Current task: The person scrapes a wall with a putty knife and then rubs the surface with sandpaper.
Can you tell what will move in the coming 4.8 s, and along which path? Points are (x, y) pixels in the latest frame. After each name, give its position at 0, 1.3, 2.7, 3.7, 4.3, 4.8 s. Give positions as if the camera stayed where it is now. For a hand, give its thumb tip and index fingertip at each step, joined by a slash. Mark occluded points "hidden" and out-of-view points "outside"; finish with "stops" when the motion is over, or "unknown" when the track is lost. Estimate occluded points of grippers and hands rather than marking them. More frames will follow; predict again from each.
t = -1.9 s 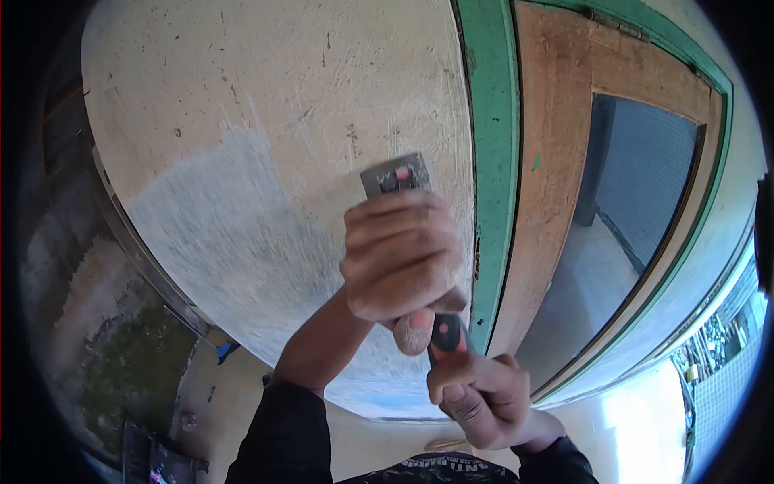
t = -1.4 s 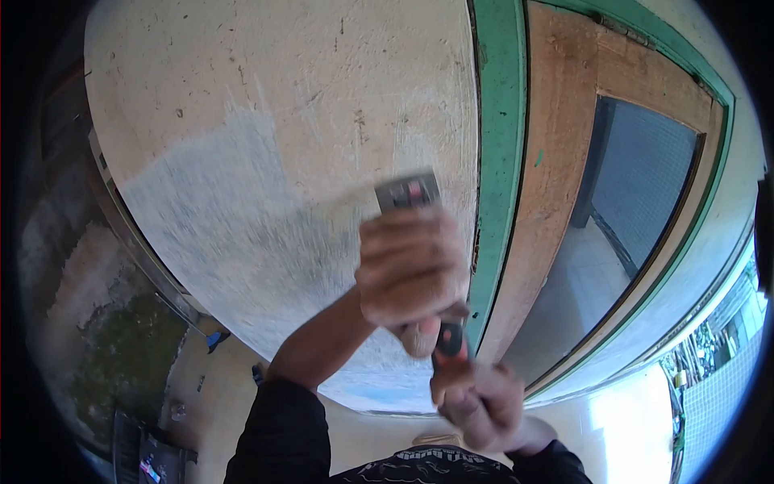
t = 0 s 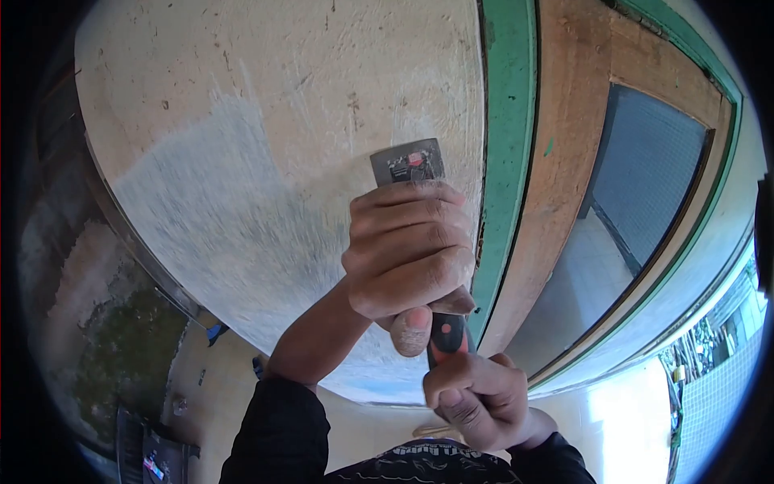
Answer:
putty knife with black and orange handle: (409, 167) (393, 173) (405, 173) (391, 150) (398, 299) (386, 290)
rolled piece of sandpaper: (455, 302) (441, 305) (444, 305) (419, 286) hidden hidden
left hand: (444, 314)/(453, 272) (460, 328)/(443, 269) (436, 318)/(444, 266) (403, 306)/(430, 252) (427, 366)/(426, 349) (406, 371)/(410, 348)
right hand: (441, 393)/(429, 404) (432, 393)/(419, 403) (430, 403)/(420, 403) (398, 392)/(392, 383) (426, 413)/(439, 388) (400, 404)/(403, 370)

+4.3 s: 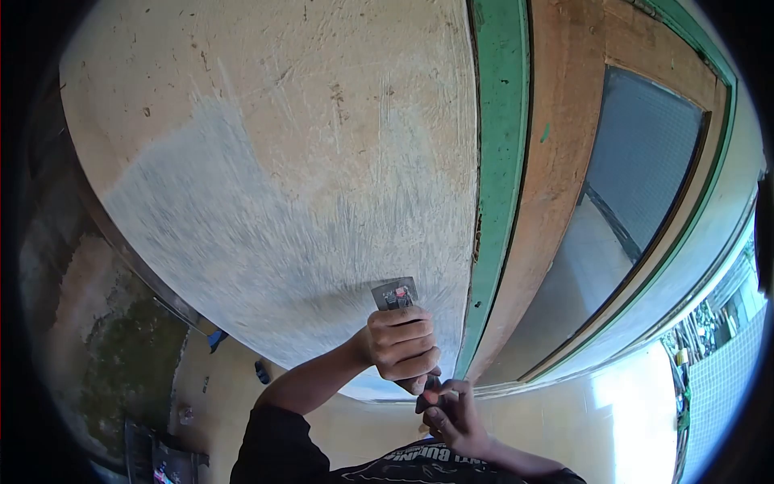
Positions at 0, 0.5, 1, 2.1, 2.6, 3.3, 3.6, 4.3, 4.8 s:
putty knife with black and orange handle: (395, 296) (383, 288) (418, 316) (323, 269) (302, 233) (302, 219) (297, 212) (284, 192) (291, 205)
rolled piece of sandpaper: hidden hidden (351, 405) (309, 403) (288, 385) (283, 386) (281, 385) (266, 374) (266, 379)
left hand: (429, 364)/(427, 347) (407, 372)/(411, 348) (369, 416)/(363, 391) (343, 402)/(328, 377) (304, 385)/(316, 372) (298, 378)/(317, 375) (296, 373)/(314, 373) (284, 368)/(301, 360) (280, 374)/(298, 372)
right hand: (430, 411)/(442, 385) (403, 405)/(405, 370) (400, 383)/(406, 358) (289, 355)/(312, 340) (270, 318)/(312, 311) (276, 305)/(309, 302) (275, 306)/(305, 303) (256, 297)/(289, 288) (267, 293)/(294, 293)

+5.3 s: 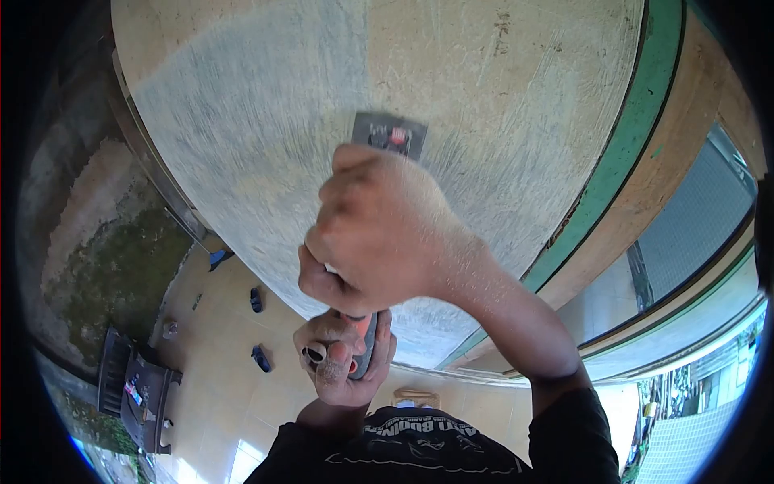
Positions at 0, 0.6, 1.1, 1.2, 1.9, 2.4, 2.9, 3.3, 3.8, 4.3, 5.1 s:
putty knife with black and orange handle: (388, 137) (387, 135) (385, 140) (382, 118) (380, 130) (368, 151) (371, 145) (376, 144) (372, 170) (367, 182) (372, 175)
rolled piece of sandpaper: (313, 356) (317, 360) (320, 366) (320, 368) (315, 366) (302, 367) (306, 365) (301, 355) (305, 353) (301, 356) (299, 357)
left hand: (334, 347)/(356, 345) (344, 350)/(358, 345) (348, 358)/(363, 342) (349, 359)/(365, 343) (344, 356)/(354, 343) (325, 358)/(338, 346) (332, 360)/(345, 348) (325, 351)/(342, 343) (324, 351)/(340, 347) (323, 348)/(334, 346) (318, 347)/(331, 339)
right hand: (330, 258)/(365, 257) (328, 262)/(362, 258) (328, 266)/(359, 259) (327, 253)/(361, 248) (318, 259)/(356, 252) (312, 270)/(347, 265) (317, 265)/(352, 263) (319, 262)/(350, 260) (322, 277)/(350, 273) stops

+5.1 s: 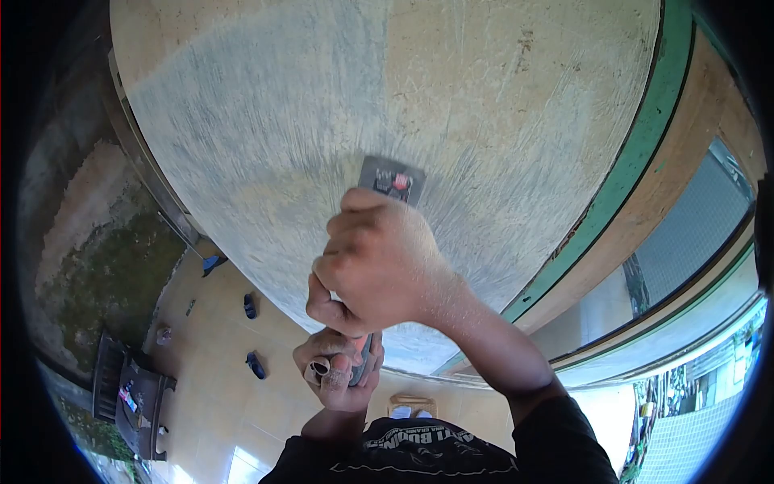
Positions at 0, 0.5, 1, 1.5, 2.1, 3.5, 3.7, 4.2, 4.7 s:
putty knife with black and orange handle: (391, 183) (392, 175) (402, 179) (405, 176) (408, 149) (404, 194) (411, 145) (424, 167) (430, 181)
rolled piece of sandpaper: (317, 369) (318, 369) (324, 367) (328, 373) (326, 374) (332, 374) (327, 372) (327, 373) (347, 381)
left hand: (337, 358)/(348, 350) (338, 365)/(353, 356) (350, 361)/(363, 354) (350, 363)/(360, 356) (354, 362)/(365, 357) (355, 368)/(365, 358) (353, 365)/(366, 357) (350, 368)/(363, 368) (378, 375)/(389, 371)
right hand: (337, 286)/(367, 282) (334, 289)/(364, 284) (343, 282)/(374, 280) (350, 284)/(382, 283) (344, 276)/(379, 272) (350, 293)/(380, 289) (345, 283)/(380, 272) (348, 286)/(382, 281) (361, 302)/(392, 286)

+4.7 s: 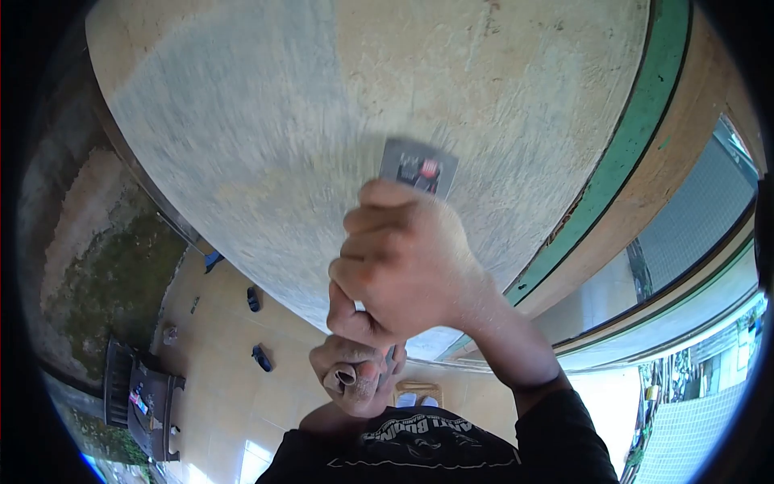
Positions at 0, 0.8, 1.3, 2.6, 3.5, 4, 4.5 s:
putty knife with black and orange handle: (416, 171) (425, 172) (420, 160) (456, 136) (443, 150) (426, 277) (444, 195)
rolled piece of sandpaper: (341, 378) (350, 396) (344, 409) (368, 402) (356, 378) (370, 390) (382, 386)
left hand: (371, 371)/(383, 366) (384, 386)/(388, 377) (370, 408)/(383, 396) (405, 398)/(405, 386) (382, 381)/(388, 365) (397, 381)/(397, 386) (413, 376)/(417, 373)
right hand: (350, 299)/(381, 281) (368, 309)/(401, 295) (364, 307)/(394, 288) (384, 293)/(416, 277) (380, 287)/(413, 276) (390, 338)/(400, 337) (376, 286)/(424, 275)

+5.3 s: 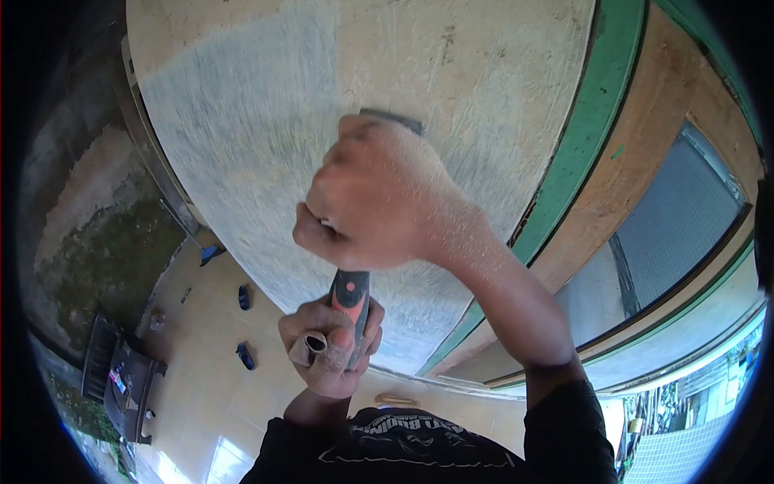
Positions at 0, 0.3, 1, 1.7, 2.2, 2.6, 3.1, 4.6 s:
putty knife with black and orange handle: (392, 120) (395, 129) (394, 148) (366, 318) (359, 301) (381, 168) (385, 147) (369, 178)
rolled piece of sandpaper: (310, 346) (319, 349) (323, 359) (331, 368) (320, 356) (310, 354) (291, 343) (293, 350)
left hand: (341, 341)/(348, 335) (350, 333)/(357, 334) (352, 343)/(356, 346) (362, 355)/(363, 356) (352, 344)/(352, 336) (332, 348)/(335, 335) (316, 344)/(308, 320) (315, 342)/(322, 325)
right hand: (318, 209)/(365, 215) (324, 219)/(369, 222) (324, 234)/(367, 241) (332, 240)/(376, 245) (326, 216)/(372, 224) (315, 276)/(362, 272) (315, 278)/(349, 271) (303, 292)/(340, 283)

